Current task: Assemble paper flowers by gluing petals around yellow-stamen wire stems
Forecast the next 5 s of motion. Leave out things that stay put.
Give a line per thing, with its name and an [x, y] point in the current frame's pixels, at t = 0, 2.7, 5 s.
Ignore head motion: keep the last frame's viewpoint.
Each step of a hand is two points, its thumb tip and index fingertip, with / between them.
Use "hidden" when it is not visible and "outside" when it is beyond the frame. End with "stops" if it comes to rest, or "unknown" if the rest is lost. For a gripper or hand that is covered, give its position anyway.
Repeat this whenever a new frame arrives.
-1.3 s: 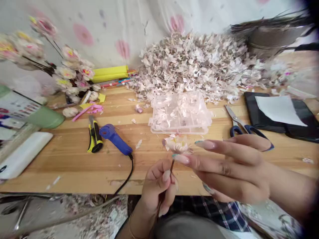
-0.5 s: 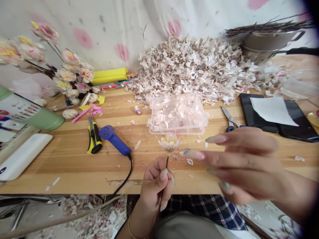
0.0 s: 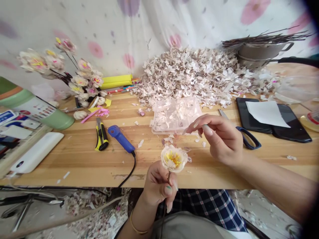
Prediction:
paper flower on wire stem: [173, 159] [180, 175] [161, 134]
blue hot glue gun: [121, 138] [121, 138] [208, 175]
left hand: [171, 191]/[175, 188] [186, 184]/[181, 186] [166, 154]/[167, 163]
right hand: [202, 130]/[196, 127] [194, 198]/[170, 179] [183, 171]/[188, 176]

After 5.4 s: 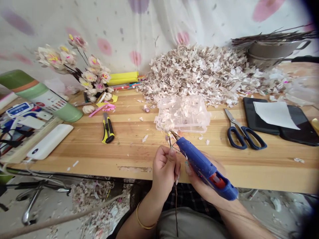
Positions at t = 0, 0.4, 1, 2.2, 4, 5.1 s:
paper flower on wire stem: [168, 127] [170, 130] [170, 131] [169, 129] [109, 132] [161, 123]
blue hot glue gun: [204, 168] [207, 167] [208, 165] [202, 165] [129, 128] [130, 130]
left hand: [173, 148]/[171, 159] [175, 149]/[171, 159] [174, 149]/[171, 160] [173, 149]/[171, 159] [120, 156]/[128, 166] [167, 141]/[166, 153]
right hand: [187, 165]/[191, 172] [187, 162]/[192, 169] [185, 162]/[191, 170] [185, 162]/[191, 171] [118, 135]/[124, 133] [199, 133]/[192, 139]

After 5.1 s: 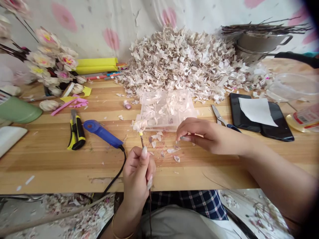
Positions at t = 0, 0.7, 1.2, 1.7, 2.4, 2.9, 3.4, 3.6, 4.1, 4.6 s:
paper flower on wire stem: [140, 126] [143, 128] [144, 129] [145, 128] [145, 128] [145, 128] [145, 128] [145, 129] [145, 129] [152, 127]
small pale paper petal: hidden hidden hidden hidden hidden hidden hidden hidden [175, 145] [169, 127]
left hand: [147, 149]/[146, 162] [146, 152]/[147, 164] [148, 153]/[148, 164] [148, 153]/[147, 164] [148, 152]/[147, 165] [148, 153]/[147, 165] [148, 153]/[147, 165] [148, 153]/[147, 165] [147, 152]/[147, 165] [155, 149]/[153, 162]
right hand: [185, 136]/[177, 143] [181, 144]/[176, 150] [182, 145]/[176, 150] [182, 145]/[177, 149] [178, 147]/[171, 150] [180, 147]/[177, 153] [180, 149]/[178, 152] [179, 149]/[180, 152] [178, 145]/[175, 149] [175, 130]/[169, 130]

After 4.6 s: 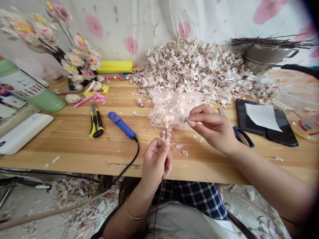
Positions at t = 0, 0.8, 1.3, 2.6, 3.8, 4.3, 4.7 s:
paper flower on wire stem: [167, 120] [172, 123] [173, 122] [173, 122] [181, 125] stops
small pale paper petal: [183, 120] [175, 126] [175, 122] [176, 125] [188, 115] [187, 118] [186, 120]
left hand: [170, 139]/[166, 151] [174, 139]/[169, 152] [174, 139]/[169, 152] [175, 141]/[170, 153] [181, 144]/[174, 157] stops
right hand: [189, 124]/[184, 122] [183, 128]/[175, 127] [184, 124]/[175, 123] [185, 133]/[176, 128] [192, 118]/[189, 115] [190, 123]/[190, 124] [187, 125]/[191, 124]

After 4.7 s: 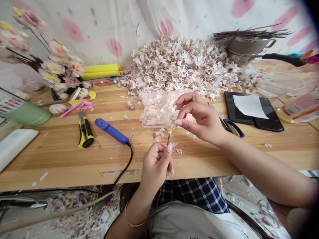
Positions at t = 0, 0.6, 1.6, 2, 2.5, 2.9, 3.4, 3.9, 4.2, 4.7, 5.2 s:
paper flower on wire stem: [171, 124] [171, 124] [169, 124] [169, 124] [167, 127] [160, 141] [173, 172] [169, 164] [168, 162] [167, 162] [167, 155]
left hand: [172, 144]/[167, 157] [172, 144]/[167, 158] [171, 143]/[167, 157] [171, 144]/[167, 158] [169, 147]/[162, 159] [163, 172]/[158, 174] [179, 184]/[169, 195] [175, 178]/[173, 173] [175, 175]/[174, 175] [174, 172]/[170, 174] [171, 169]/[167, 174]
right hand: [175, 123]/[179, 122] [179, 118]/[180, 117] [182, 133]/[173, 132] [182, 132]/[174, 133] [188, 122]/[183, 123] [190, 124]/[186, 129] [183, 129]/[179, 135] [195, 181]/[165, 156] [194, 187]/[162, 161] [194, 186]/[160, 159] [184, 167]/[157, 154]

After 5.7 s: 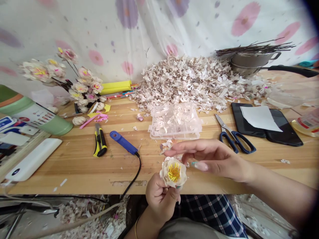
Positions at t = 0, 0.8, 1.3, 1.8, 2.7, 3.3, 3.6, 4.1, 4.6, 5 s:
paper flower on wire stem: [173, 173] [173, 173] [164, 177] [161, 177] [172, 207] [166, 213] [150, 201] [152, 149] [158, 140] [159, 140]
blue hot glue gun: [124, 143] [124, 143] [124, 143] [124, 143] [124, 143] [119, 141] [142, 122] [217, 162] [199, 182] [196, 182]
left hand: [179, 184]/[178, 196] [178, 185]/[177, 189] [176, 186]/[175, 202] [174, 187]/[172, 202] [169, 214]/[167, 219] [168, 220]/[163, 232] [153, 227]/[158, 236] [158, 171]/[159, 182] [163, 159]/[162, 170] [164, 160]/[161, 171]
right hand: [195, 168]/[174, 151] [218, 184]/[173, 161] [208, 116]/[222, 136] [241, 88]/[242, 98] [131, 158]/[137, 142] [119, 149]/[124, 146] [143, 134]/[146, 136] [199, 174]/[194, 164] [183, 183]/[185, 182] [180, 178]/[185, 184]

